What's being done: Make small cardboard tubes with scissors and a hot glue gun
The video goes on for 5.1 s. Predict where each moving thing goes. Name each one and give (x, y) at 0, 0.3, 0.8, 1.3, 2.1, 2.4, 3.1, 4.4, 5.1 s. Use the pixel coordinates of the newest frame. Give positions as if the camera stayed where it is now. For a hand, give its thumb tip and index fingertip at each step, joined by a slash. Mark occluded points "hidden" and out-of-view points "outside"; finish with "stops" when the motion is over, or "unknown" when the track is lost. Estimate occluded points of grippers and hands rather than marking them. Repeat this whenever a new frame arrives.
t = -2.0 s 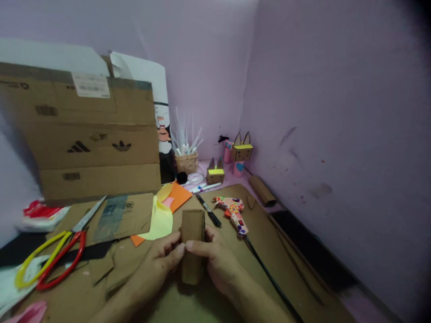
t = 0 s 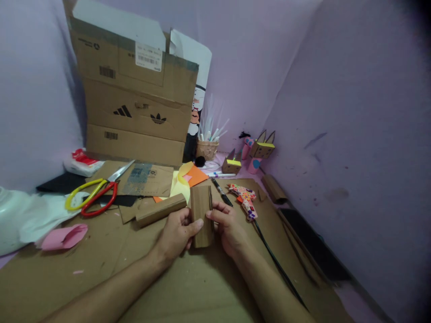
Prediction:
rolled brown cardboard tube: (201, 216) (198, 221) (200, 223) (196, 219) (192, 215) (191, 219) stops
colorful patterned hot glue gun: (244, 198) (244, 198) (244, 198) (244, 198) (245, 194) (245, 188) (236, 203) (231, 206) (230, 207)
left hand: (206, 220)/(200, 222) (204, 219)/(198, 217) (199, 218)/(194, 221) (195, 212)/(190, 217) (191, 209)/(188, 212) (192, 213)/(191, 212) (192, 214)/(189, 216) stops
right hand: (207, 215)/(206, 207) (203, 219)/(203, 210) (202, 219)/(204, 213) (204, 209)/(203, 215) (242, 203)/(244, 202) (240, 205)/(234, 205) (230, 219)/(225, 211) (225, 221)/(224, 220) (223, 222)/(226, 225)

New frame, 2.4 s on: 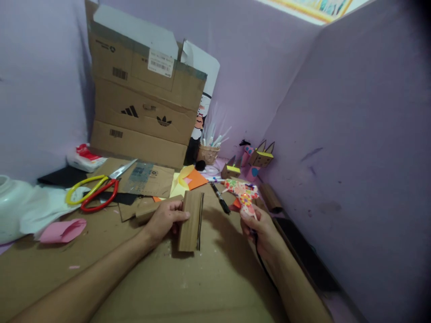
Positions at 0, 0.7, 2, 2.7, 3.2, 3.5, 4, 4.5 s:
rolled brown cardboard tube: (191, 221) (190, 223) (191, 222) (189, 221) (189, 215) (191, 217) (189, 214) (188, 210)
colorful patterned hot glue gun: (244, 195) (235, 208) (229, 211) (228, 212) (230, 213) (229, 213) (225, 217) (222, 219)
left hand: (192, 215)/(190, 214) (192, 216)/(188, 217) (193, 216)/(188, 217) (191, 214)/(186, 216) (190, 210)/(185, 212) (191, 212)/(184, 214) (190, 209)/(184, 212) (189, 206)/(183, 207)
right hand: (239, 211)/(233, 210) (228, 224)/(224, 215) (223, 225)/(222, 224) (221, 226)/(223, 229) (224, 226)/(224, 230) (222, 228)/(222, 231) (220, 230)/(221, 232) (218, 233)/(218, 232)

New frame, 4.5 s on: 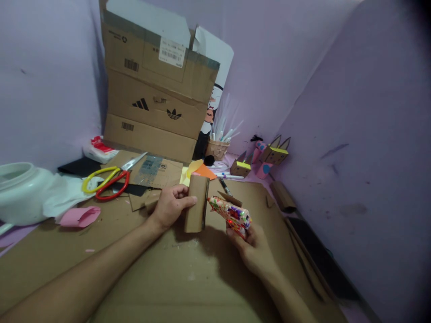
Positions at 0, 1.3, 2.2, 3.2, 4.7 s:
rolled brown cardboard tube: (197, 204) (190, 191) (189, 191) (191, 192) (188, 189)
colorful patterned hot glue gun: (232, 214) (228, 221) (226, 223) stops
left hand: (198, 199)/(192, 201) (190, 188)/(185, 190) (190, 186)/(185, 189) (192, 189)/(187, 192) (190, 186)/(185, 189)
right hand: (227, 229)/(227, 228) (224, 233)/(220, 229) (222, 235)/(218, 229) (221, 234)/(216, 220) (222, 236)/(216, 221)

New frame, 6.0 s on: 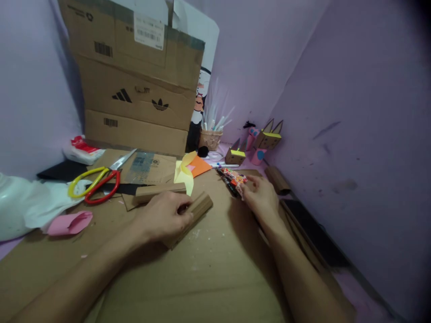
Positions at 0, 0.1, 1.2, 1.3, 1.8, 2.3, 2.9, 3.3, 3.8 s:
left hand: (191, 213)/(191, 218) (194, 214)/(195, 218) (172, 219)/(158, 232) (170, 223)/(154, 235) (168, 228)/(154, 239) (166, 229)/(152, 238) (166, 228)/(152, 238) (159, 227)/(151, 233) (176, 225)/(164, 234)
right hand: (239, 184)/(238, 180) (233, 184)/(232, 178) (209, 221)/(223, 220) (210, 223)/(223, 222) (212, 225)/(221, 226) (212, 225)/(221, 226) (212, 226)/(221, 228) (207, 226)/(213, 227) (217, 222)/(229, 224)

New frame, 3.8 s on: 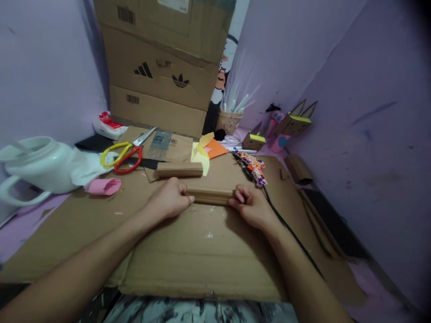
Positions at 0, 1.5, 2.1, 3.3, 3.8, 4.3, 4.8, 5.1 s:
rolled brown cardboard tube: (210, 196) (222, 180) (219, 181) (205, 199) (185, 207) (230, 161) (217, 176) (216, 181)
left hand: (192, 199)/(181, 204) (177, 166)/(176, 176) (191, 188)/(189, 169) (191, 204)/(193, 204) (169, 212)/(169, 214) (173, 171)/(168, 174) (194, 164)/(192, 157) (194, 173)/(192, 165)
right hand: (231, 201)/(243, 203) (240, 187)/(257, 192) (238, 185)/(253, 192) (225, 202)/(237, 205) (207, 210)/(220, 216) (235, 177)/(245, 180) (233, 186)/(242, 185) (233, 189)/(242, 186)

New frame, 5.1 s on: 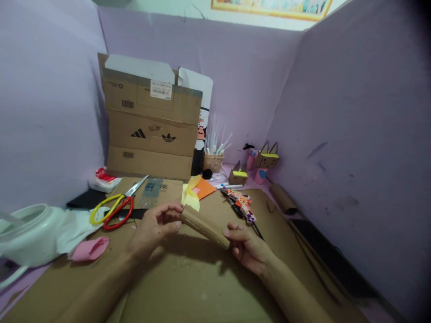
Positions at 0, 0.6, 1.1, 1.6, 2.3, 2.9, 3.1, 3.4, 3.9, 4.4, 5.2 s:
rolled brown cardboard tube: (205, 227) (204, 213) (215, 223) (212, 228) (205, 223) (205, 223) (206, 223) (210, 219) (212, 224) (215, 226) (207, 228)
left hand: (183, 223)/(181, 213) (188, 221)/(184, 217) (201, 232)/(199, 227) (210, 238)/(204, 235) (197, 235)/(195, 230) (198, 234)/(194, 233) (198, 234)/(195, 234) (193, 225)/(192, 226) (195, 229)/(194, 230) (191, 231)/(193, 235) (202, 239)/(199, 225)
right hand: (223, 233)/(232, 228) (223, 239)/(227, 217) (226, 233)/(232, 212) (223, 235)/(231, 221) (228, 239)/(235, 211) (231, 235)/(240, 217) (232, 236)/(242, 218) (235, 231)/(247, 219) (230, 236)/(237, 216) (231, 231)/(241, 214) (225, 240)/(235, 232)

